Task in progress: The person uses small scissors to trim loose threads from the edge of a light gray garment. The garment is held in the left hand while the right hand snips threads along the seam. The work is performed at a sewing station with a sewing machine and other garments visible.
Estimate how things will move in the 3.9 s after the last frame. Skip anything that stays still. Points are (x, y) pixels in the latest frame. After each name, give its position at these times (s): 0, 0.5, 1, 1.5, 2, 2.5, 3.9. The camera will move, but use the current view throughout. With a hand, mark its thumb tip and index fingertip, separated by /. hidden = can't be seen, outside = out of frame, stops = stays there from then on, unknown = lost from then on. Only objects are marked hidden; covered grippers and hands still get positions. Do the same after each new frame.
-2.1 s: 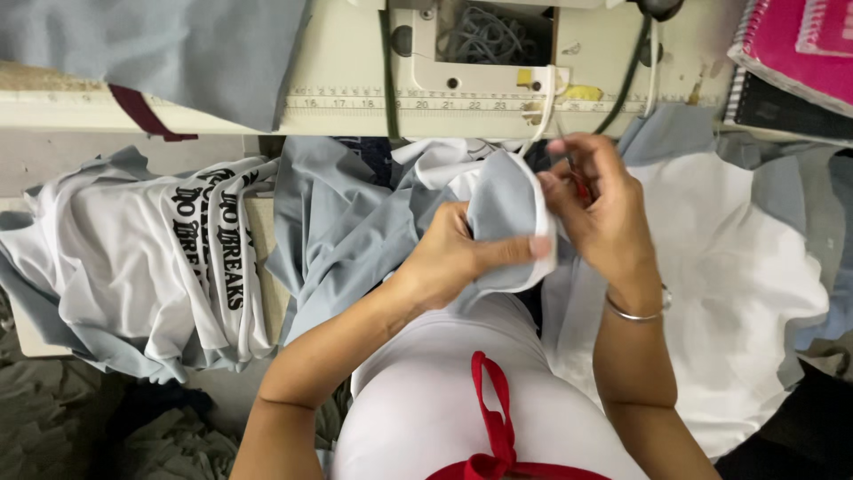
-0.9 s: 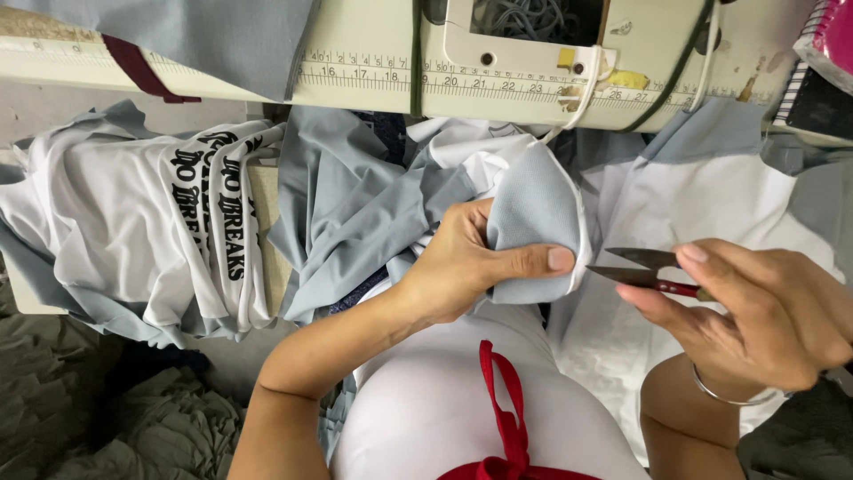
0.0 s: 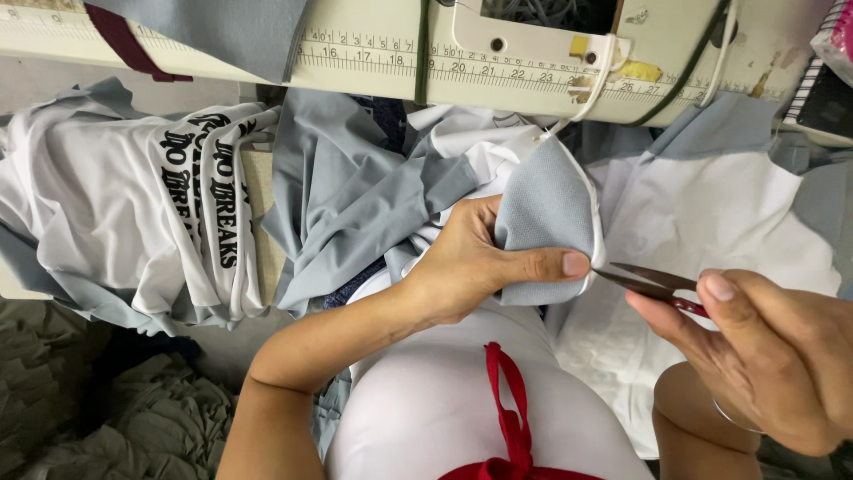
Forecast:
light gray and white garment: (540, 209) (540, 210) (537, 208) (537, 207) (537, 207) (535, 204) (530, 181)
small red-handled thread snips: (670, 291) (666, 285) (670, 283) (668, 283) (669, 279) (661, 271) (590, 183)
left hand: (580, 267)/(571, 249) (582, 275)/(558, 254) (579, 245)/(577, 240) (578, 247)/(574, 241) (577, 243)/(575, 235) (580, 243)/(557, 248) (579, 224)/(552, 195)
right hand: (635, 293)/(714, 281) (628, 290)/(706, 272) (632, 286)/(713, 273) (632, 287)/(708, 277) (634, 286)/(711, 263) (623, 282)/(693, 245) (603, 196)/(582, 195)

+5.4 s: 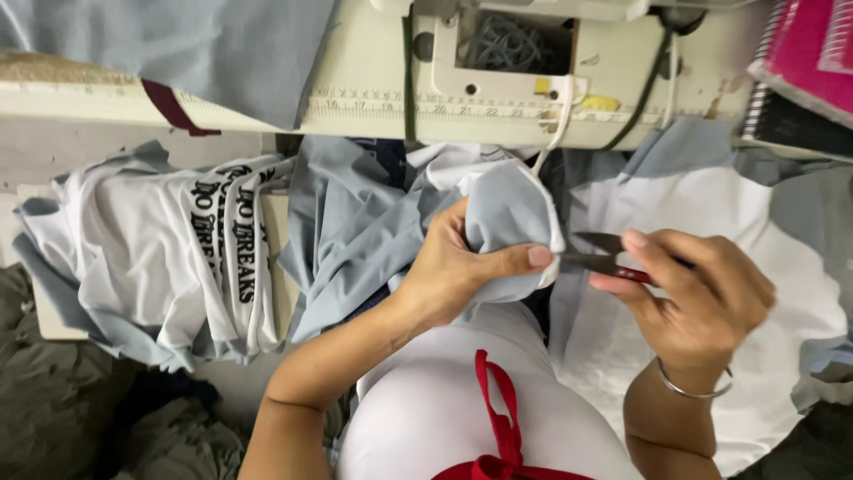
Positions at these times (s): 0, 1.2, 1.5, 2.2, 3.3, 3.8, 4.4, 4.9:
light gray and white garment: (507, 216) (503, 218) (505, 206) (517, 192) (503, 216) (504, 216) (502, 213) (505, 205)
small red-handled thread snips: (621, 259) (626, 274) (584, 249) (633, 184) (631, 277) (628, 276) (626, 271) (618, 245)
left hand: (543, 257)/(530, 228) (545, 254)/(530, 229) (544, 242)/(533, 219) (566, 228)/(535, 204) (547, 256)/(534, 242) (545, 254)/(533, 240) (542, 250)/(531, 239) (544, 243)/(532, 232)
right hand: (595, 276)/(630, 235) (603, 286)/(654, 256) (582, 264)/(582, 233) (616, 181)/(640, 168) (606, 288)/(668, 268) (605, 286)/(663, 269) (604, 283)/(663, 261) (592, 259)/(615, 224)

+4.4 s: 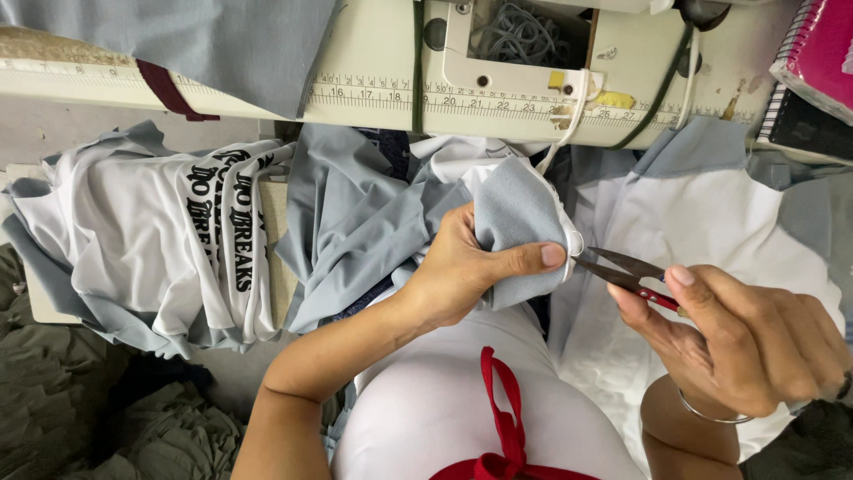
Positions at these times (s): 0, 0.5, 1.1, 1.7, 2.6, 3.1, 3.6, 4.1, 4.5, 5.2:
light gray and white garment: (516, 215) (518, 206) (526, 200) (519, 193) (521, 215) (522, 214) (523, 211) (512, 198) (518, 198) (525, 199)
small red-handled thread snips: (640, 279) (631, 250) (592, 215) (744, 216) (649, 279) (648, 280) (645, 273) (596, 233) (598, 244) (573, 247)
left hand: (557, 255)/(544, 243) (559, 247)/(545, 235) (583, 229)/(552, 216) (559, 228)/(536, 212) (566, 263)/(552, 250) (567, 266)/(556, 250) (569, 259)/(552, 250) (559, 225)/(534, 213) (570, 229)/(540, 214) (572, 238)/(547, 219)
right hand: (616, 289)/(679, 270) (604, 264)/(628, 228) (603, 217)/(598, 189) (732, 191)/(758, 184) (611, 286)/(686, 268) (612, 292)/(691, 270) (609, 283)/(683, 264) (575, 231)/(611, 213) (574, 244)/(625, 230) (593, 214)/(565, 214)

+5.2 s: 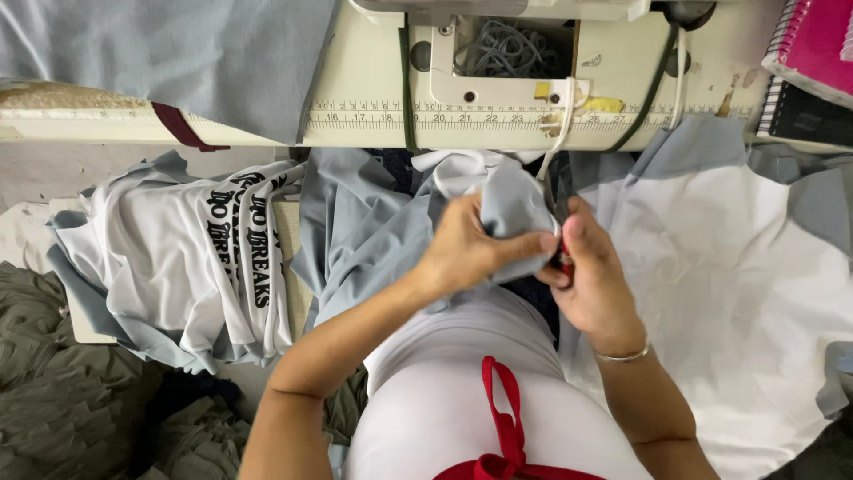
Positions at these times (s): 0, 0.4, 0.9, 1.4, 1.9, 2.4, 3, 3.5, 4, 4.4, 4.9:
light gray and white garment: (512, 209) (499, 207) (492, 219) (485, 213) (485, 213) (488, 216) (490, 218) (490, 221) (489, 220) (491, 220) (500, 221)
small red-handled thread snips: (564, 253) (635, 258) (629, 277) (621, 269) (621, 268) (624, 265) (616, 251) (636, 273) (637, 272) (626, 269) (622, 259)
left hand: (559, 245)/(536, 228) (534, 243)/(525, 220) (530, 255)/(527, 230) (523, 253)/(525, 234) (524, 252)/(524, 237) (529, 254)/(527, 240) (534, 252)/(528, 239) (533, 260)/(521, 241) (532, 259)/(524, 241) (533, 259)/(520, 242) (540, 264)/(534, 233)
right hand: (579, 220)/(554, 222) (598, 268)/(656, 239) (600, 288)/(664, 255) (591, 279)/(655, 250) (591, 281)/(653, 252) (588, 279)/(652, 247) (588, 261)/(635, 226) (606, 288)/(661, 275) (609, 290)/(671, 270) (598, 282)/(661, 256) (590, 277)/(632, 235)

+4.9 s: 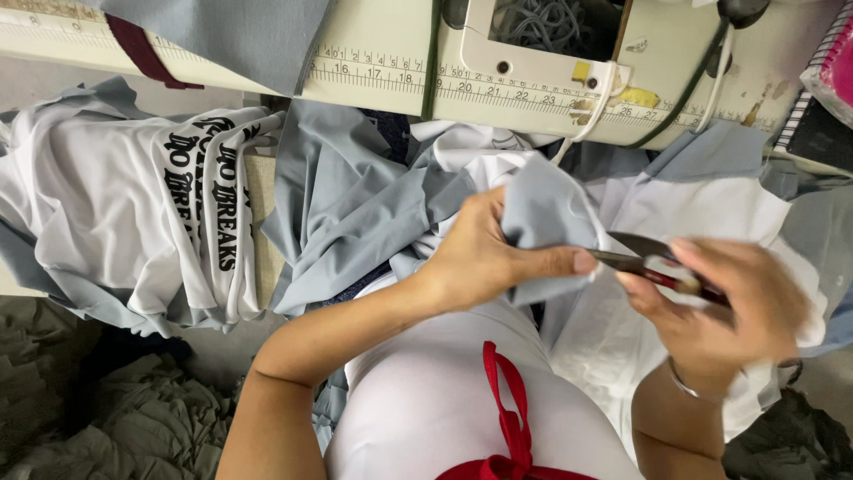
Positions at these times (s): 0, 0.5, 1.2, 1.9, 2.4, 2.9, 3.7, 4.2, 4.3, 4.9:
light gray and white garment: (541, 213) (533, 208) (549, 230) (554, 206) (564, 204) (555, 220) (554, 220) (555, 224) stops
small red-handled thread snips: (660, 267) (633, 213) (670, 234) (704, 219) (705, 208) (700, 276) (689, 297) (692, 305) stops
left hand: (586, 267)/(574, 230) (581, 237)/(562, 211) (601, 280)/(600, 246) (585, 230)/(557, 196) (603, 240)/(581, 186) (602, 267)/(581, 217) (597, 271)/(585, 225) (599, 273)/(593, 244) (600, 273)/(595, 248) (596, 276)/(589, 250)
right hand: (622, 282)/(675, 243) (603, 217)/(600, 238) (639, 242)/(622, 252) (658, 206)/(655, 225) (652, 199)/(653, 224) (670, 288)/(740, 248) (660, 306)/(730, 286) (663, 313)/(735, 291) (666, 316)/(736, 294) (658, 317)/(731, 299)

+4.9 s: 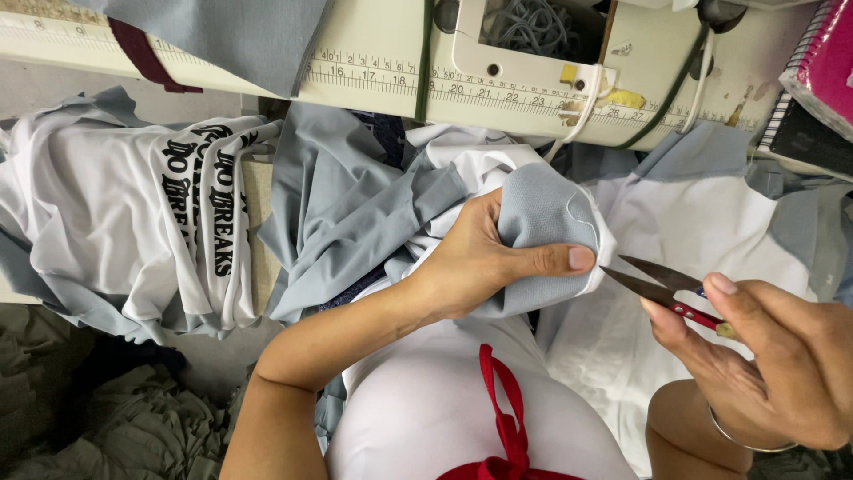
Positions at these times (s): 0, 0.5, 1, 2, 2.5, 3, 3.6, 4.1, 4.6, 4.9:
small red-handled thread snips: (677, 293) (674, 290) (659, 252) (664, 265) (662, 264) (643, 243) (637, 229) (635, 241) (687, 299) (693, 304)
left hand: (585, 261)/(578, 238) (587, 256)/(579, 231) (578, 241)/(568, 206) (585, 234)/(565, 211) (588, 232)/(568, 212) (580, 230)/(564, 208) (593, 219)/(572, 199) (596, 240)/(564, 209) (592, 262)/(577, 238) (596, 269)/(577, 255)
right hand: (648, 305)/(716, 285) (648, 300)/(713, 281) (630, 271)/(662, 227) (627, 273)/(691, 248) (627, 266)/(688, 248) (617, 255)/(645, 220) (601, 227)/(615, 192) (603, 220)/(605, 245) (653, 329)/(717, 274) (658, 323)/(738, 281)

